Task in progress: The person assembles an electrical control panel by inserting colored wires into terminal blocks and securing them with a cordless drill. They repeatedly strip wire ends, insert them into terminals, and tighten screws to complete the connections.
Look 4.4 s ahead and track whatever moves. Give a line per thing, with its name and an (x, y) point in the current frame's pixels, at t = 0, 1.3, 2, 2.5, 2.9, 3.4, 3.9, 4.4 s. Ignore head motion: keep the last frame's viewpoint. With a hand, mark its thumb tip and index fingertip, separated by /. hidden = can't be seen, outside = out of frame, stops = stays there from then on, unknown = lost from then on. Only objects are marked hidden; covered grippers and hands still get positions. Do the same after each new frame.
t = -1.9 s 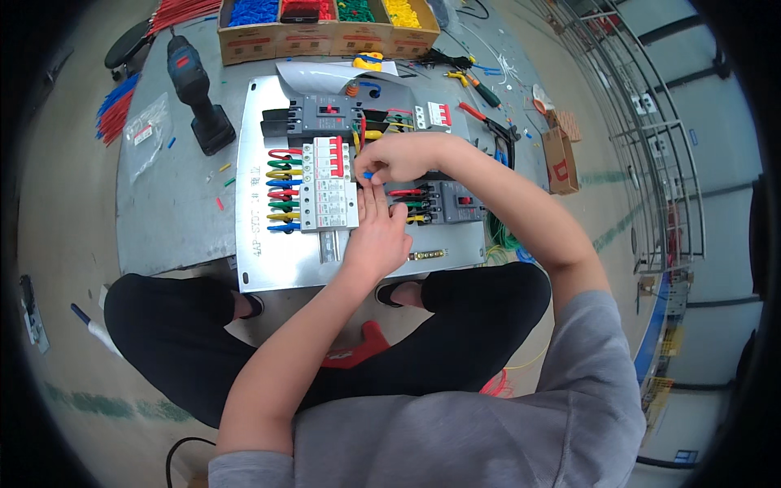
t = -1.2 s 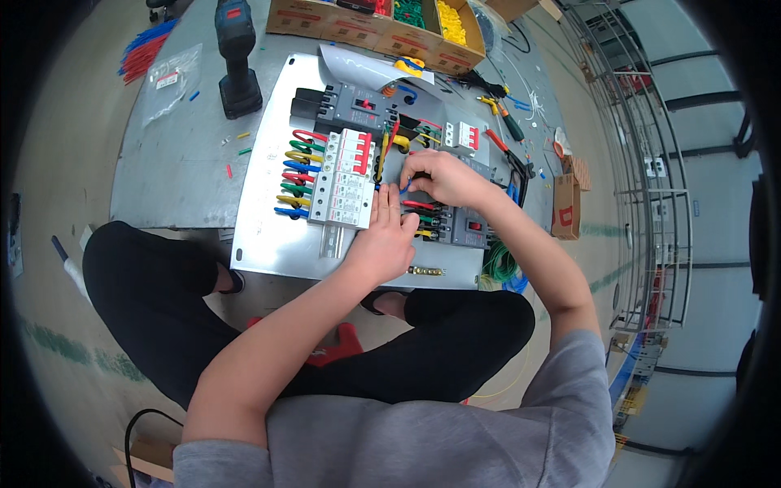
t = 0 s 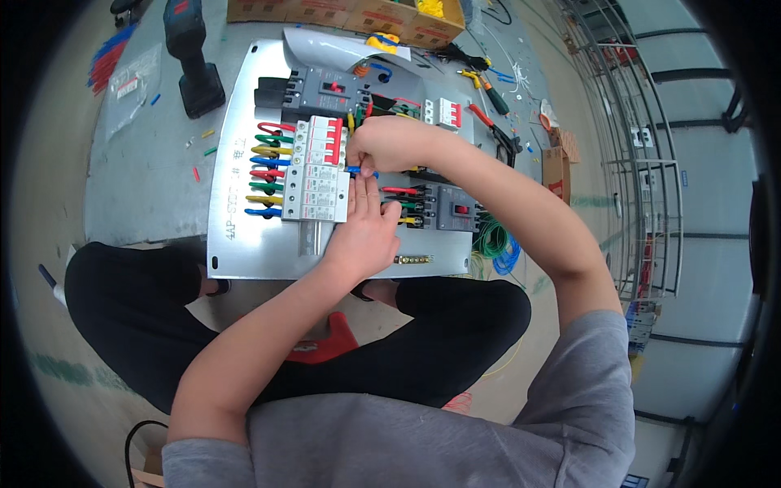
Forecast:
blue and black cordless drill: (192, 55) (192, 55) (192, 55) (192, 55) (192, 55) (212, 36) (550, 144) (543, 237)
left hand: (391, 232)/(380, 211) (362, 226)/(360, 203) (363, 227)/(359, 201) (371, 230)/(365, 210) (357, 270)/(365, 237) (378, 282)/(386, 260) (373, 266)/(362, 266) (388, 153)/(388, 149)
right hand: (370, 172)/(358, 167) (348, 167)/(338, 159) (342, 172)/(334, 163) (409, 111)/(406, 110) (326, 106)/(323, 71) (196, 48)/(209, 45) (514, 133)/(502, 124) (512, 255)/(528, 206)

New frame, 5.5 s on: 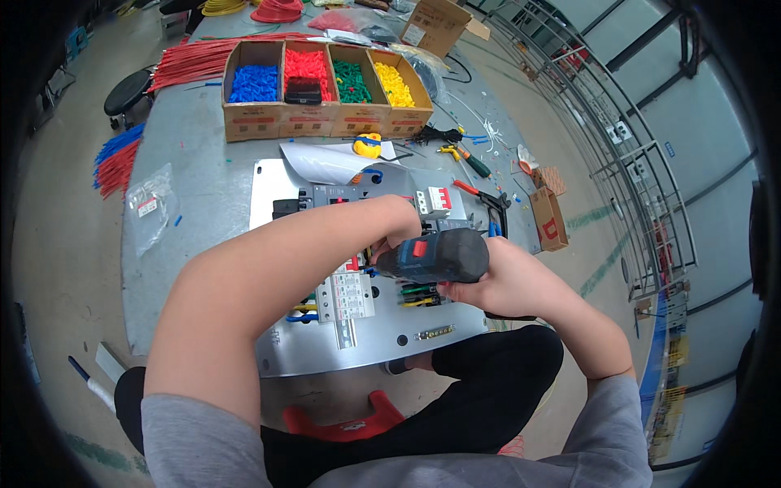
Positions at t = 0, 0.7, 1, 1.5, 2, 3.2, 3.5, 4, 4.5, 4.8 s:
blue and black cordless drill: (445, 260) (433, 241) (414, 227) (417, 233) (416, 234) (370, 87) (202, 165) (201, 184) (198, 190) (198, 190)
left hand: (382, 257)/(383, 258) (390, 255)/(388, 255) (421, 250)/(414, 250) (440, 235)/(436, 242) (430, 167)/(416, 188) (377, 308)/(357, 254) (382, 310)/(364, 261) (372, 312)/(354, 263) (357, 315)/(345, 255) (343, 318)/(337, 256)
right hand: (444, 291)/(444, 277) (446, 277)/(444, 258) (435, 263)/(426, 238) (439, 265)/(428, 238) (439, 256)/(443, 245) (388, 160)/(369, 84) (201, 197)/(207, 154) (221, 220)/(225, 167) (398, 275)/(405, 253) (376, 266)/(378, 265)

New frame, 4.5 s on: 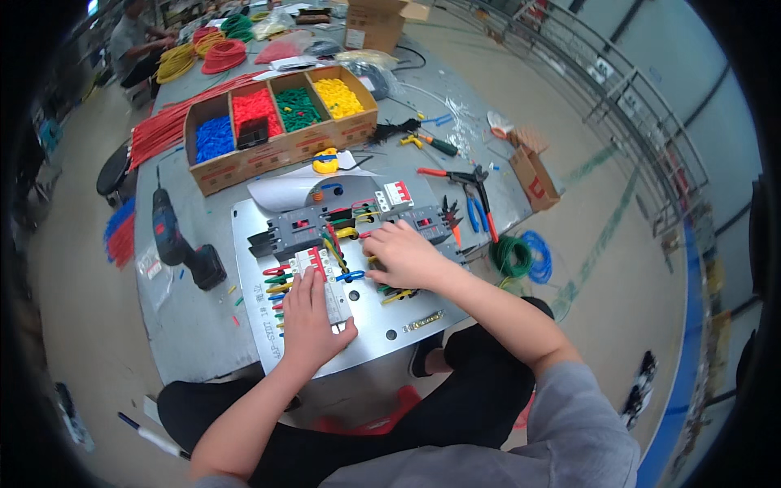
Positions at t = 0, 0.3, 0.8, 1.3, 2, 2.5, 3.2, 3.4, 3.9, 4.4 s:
short yellow wire: (332, 253) (332, 253) (332, 253) (332, 253) (332, 253) (332, 253) (329, 245) (326, 247) (360, 257) (357, 263)
left hand: (344, 321)/(316, 271) (332, 326)/(309, 273) (337, 322)/(314, 273) (338, 321)/(313, 274) (346, 319)/(318, 273) (348, 320)/(319, 274) (346, 323)/(319, 274) (338, 323)/(313, 274) (341, 323)/(315, 273) (343, 323)/(335, 282)
right hand: (372, 275)/(373, 254) (353, 272)/(355, 270) (356, 278)/(360, 272) (354, 277)/(358, 274) (366, 276)/(370, 273) (357, 268)/(357, 261) (330, 258)/(340, 249) (329, 254)/(338, 251) (359, 263)/(367, 258) (374, 254)/(370, 240)

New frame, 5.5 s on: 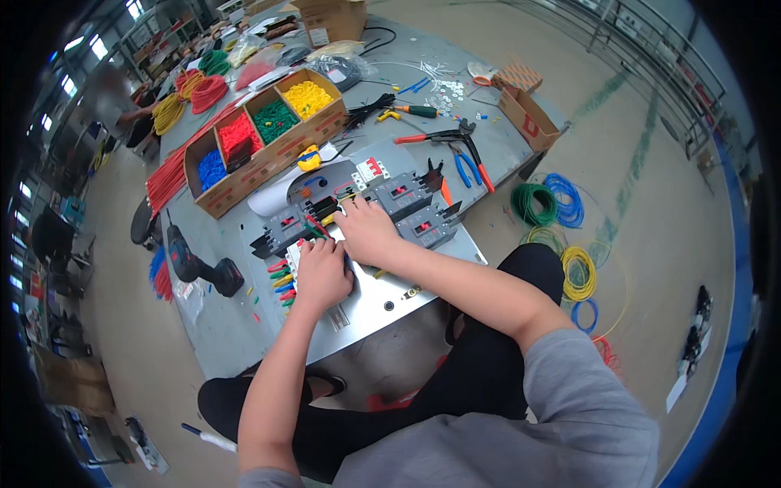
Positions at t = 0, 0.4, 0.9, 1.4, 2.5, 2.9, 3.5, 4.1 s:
left hand: (345, 270)/(341, 250) (347, 265)/(338, 251) (377, 342)/(373, 328) (379, 345)/(371, 319) (376, 327)/(371, 320) (367, 333)/(361, 329) (393, 270)/(353, 256) (395, 264)/(366, 255)
right hand: (346, 241)/(345, 222) (348, 240)/(348, 223) (358, 235)/(364, 224) (361, 233)/(368, 229) (350, 239)/(355, 229) (349, 248)/(352, 240) (347, 244)/(349, 237) (345, 238)/(345, 238)

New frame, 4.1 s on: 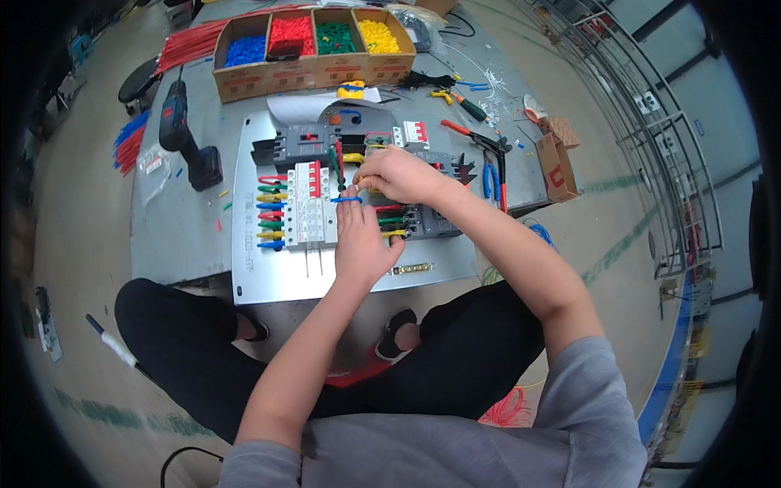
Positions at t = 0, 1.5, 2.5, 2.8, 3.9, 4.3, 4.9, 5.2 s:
short yellow wire: (365, 185) (372, 183) (359, 180) (362, 186) (362, 181) (344, 178) (332, 180) (332, 182)
left hand: (393, 235)/(369, 212) (394, 238)/(375, 216) (397, 236)/(378, 213) (394, 235)/(373, 214) (385, 236)/(370, 213) (382, 238)/(368, 215) (384, 237)/(368, 216) (354, 212)/(350, 197)
right hand: (361, 185)/(359, 185) (373, 192)/(370, 180) (353, 186)/(357, 190) (364, 200)/(361, 193) (363, 183)/(356, 184) (349, 185)/(350, 188) (336, 186)/(348, 186) (341, 189)/(350, 189)

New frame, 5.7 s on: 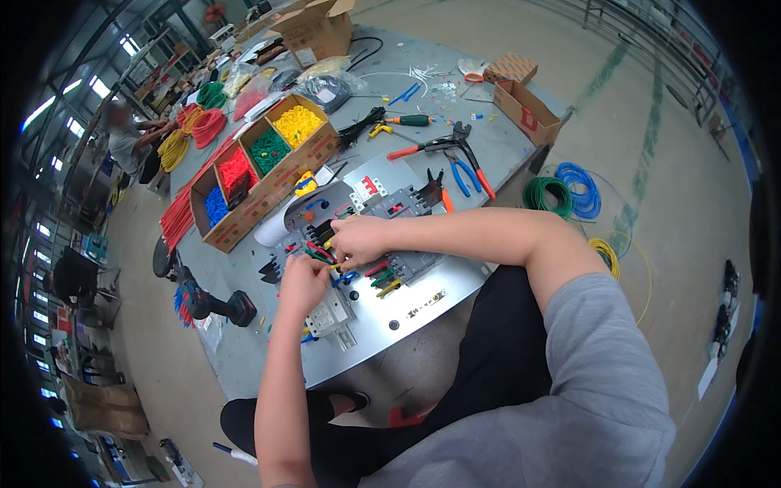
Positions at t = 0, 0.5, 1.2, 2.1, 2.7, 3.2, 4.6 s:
left hand: (326, 272)/(327, 271) (332, 273)/(335, 269) (335, 274)/(336, 270) (327, 271)/(335, 270) (286, 266)/(289, 259) (214, 326)/(212, 319) (222, 301)/(216, 299)
right hand: (348, 272)/(347, 265) (354, 266)/(357, 260) (355, 263)/(359, 258) (347, 268)/(354, 261) (348, 256)/(346, 260) (354, 266)/(363, 263) (307, 288)/(284, 252)

